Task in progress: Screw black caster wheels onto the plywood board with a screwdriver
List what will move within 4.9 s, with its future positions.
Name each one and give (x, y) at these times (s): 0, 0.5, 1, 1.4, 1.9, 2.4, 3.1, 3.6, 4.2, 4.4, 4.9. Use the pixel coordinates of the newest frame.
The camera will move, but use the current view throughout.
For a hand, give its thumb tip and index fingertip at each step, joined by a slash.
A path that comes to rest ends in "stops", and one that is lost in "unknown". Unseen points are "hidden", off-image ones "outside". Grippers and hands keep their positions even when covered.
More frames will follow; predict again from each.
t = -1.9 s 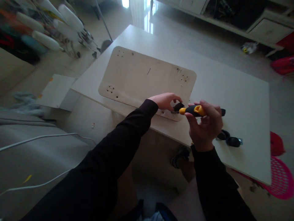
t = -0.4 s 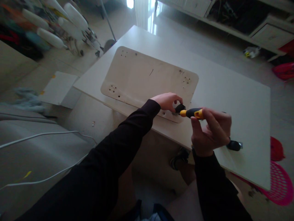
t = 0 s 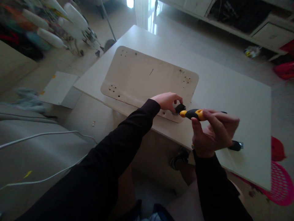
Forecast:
right hand: (191, 118)/(206, 112) (189, 121)/(208, 115) (189, 120)/(204, 116) (192, 119)/(204, 112) (194, 122)/(202, 114) (190, 120)/(201, 117) (187, 121)/(201, 119) (189, 121)/(204, 120) (189, 121)/(200, 118) stops

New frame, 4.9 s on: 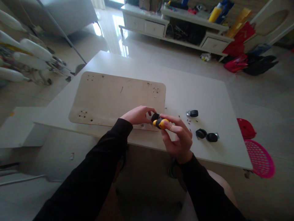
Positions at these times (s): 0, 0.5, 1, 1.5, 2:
yellow and black screwdriver: (158, 123) (158, 125) (158, 123) (164, 124) (164, 136)
left hand: (152, 122)/(157, 115) (152, 122)/(157, 115) (146, 123)/(157, 111) (165, 138)/(170, 123) (178, 137)/(176, 139)
right hand: (162, 131)/(162, 126) (159, 130)/(162, 127) (159, 129)/(162, 125) (164, 130)/(173, 123) (212, 165)/(206, 154)

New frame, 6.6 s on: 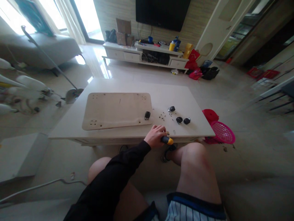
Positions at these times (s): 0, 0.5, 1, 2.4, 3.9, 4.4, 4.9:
yellow and black screwdriver: (164, 139) (164, 138) (163, 139) (174, 108) stops
small dark screw: hidden hidden hidden (164, 114) (158, 116) stops
left hand: (164, 141)/(166, 139) (164, 141)/(166, 138) (165, 142)/(167, 139) (170, 133)/(173, 131) (159, 116)/(157, 119) stops

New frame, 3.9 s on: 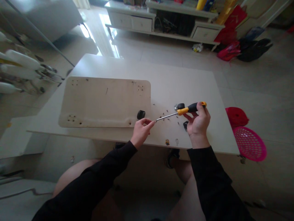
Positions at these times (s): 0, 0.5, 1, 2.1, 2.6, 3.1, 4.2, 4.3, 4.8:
yellow and black screwdriver: (184, 110) (182, 111) (183, 111) (184, 111) (185, 111) (180, 111) (163, 107) (161, 108) (158, 108)
small dark screw: (155, 122) (154, 122) (154, 121) (154, 120) (156, 121) (152, 123) (144, 115) stops
left hand: (156, 122)/(153, 125) (157, 123)/(154, 126) (156, 122)/(154, 125) (156, 121)/(155, 123) (142, 120)/(144, 112) (136, 120)/(142, 111) (136, 124)/(136, 117) stops
right hand: (200, 101)/(197, 105) (197, 101)/(196, 105) (199, 101)/(197, 105) (202, 103)/(198, 101) (203, 103)/(199, 102) (195, 101)/(193, 102) (170, 102)/(172, 97) (167, 103)/(170, 97) (161, 105)/(164, 97)

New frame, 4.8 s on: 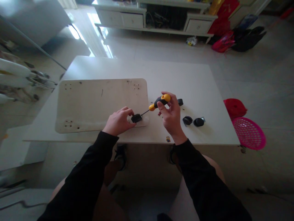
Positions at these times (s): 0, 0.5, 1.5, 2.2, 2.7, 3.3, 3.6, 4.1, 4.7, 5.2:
yellow and black screwdriver: (155, 105) (154, 105) (154, 105) (154, 106) (151, 106) (147, 104) (145, 104) (144, 103) (145, 106) (146, 105)
left hand: (135, 123)/(132, 118) (135, 124)/(137, 115) (135, 124)/(138, 114) (135, 123)/(138, 115) (136, 124)/(138, 115) (137, 124)/(137, 112) (137, 124)/(137, 114) stops
right hand: (158, 102)/(160, 94) (155, 104)/(157, 93) (155, 105)/(158, 94) (154, 106)/(157, 96) (152, 108)/(153, 92) (141, 108)/(144, 96) (143, 107)/(140, 96) (145, 104)/(145, 99) (144, 105)/(143, 102) (145, 106)/(144, 106)

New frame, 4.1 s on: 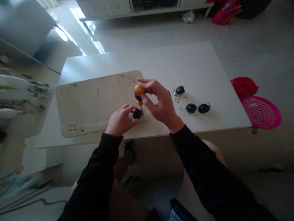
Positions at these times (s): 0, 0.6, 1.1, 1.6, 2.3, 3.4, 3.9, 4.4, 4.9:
right hand: (141, 96)/(139, 91) (139, 98)/(138, 94) (140, 99)/(140, 99) (143, 99)/(140, 97) (139, 102)/(141, 99) (138, 103)/(143, 103) (138, 104)/(141, 104) (141, 102)/(139, 99) (146, 96)/(144, 88)

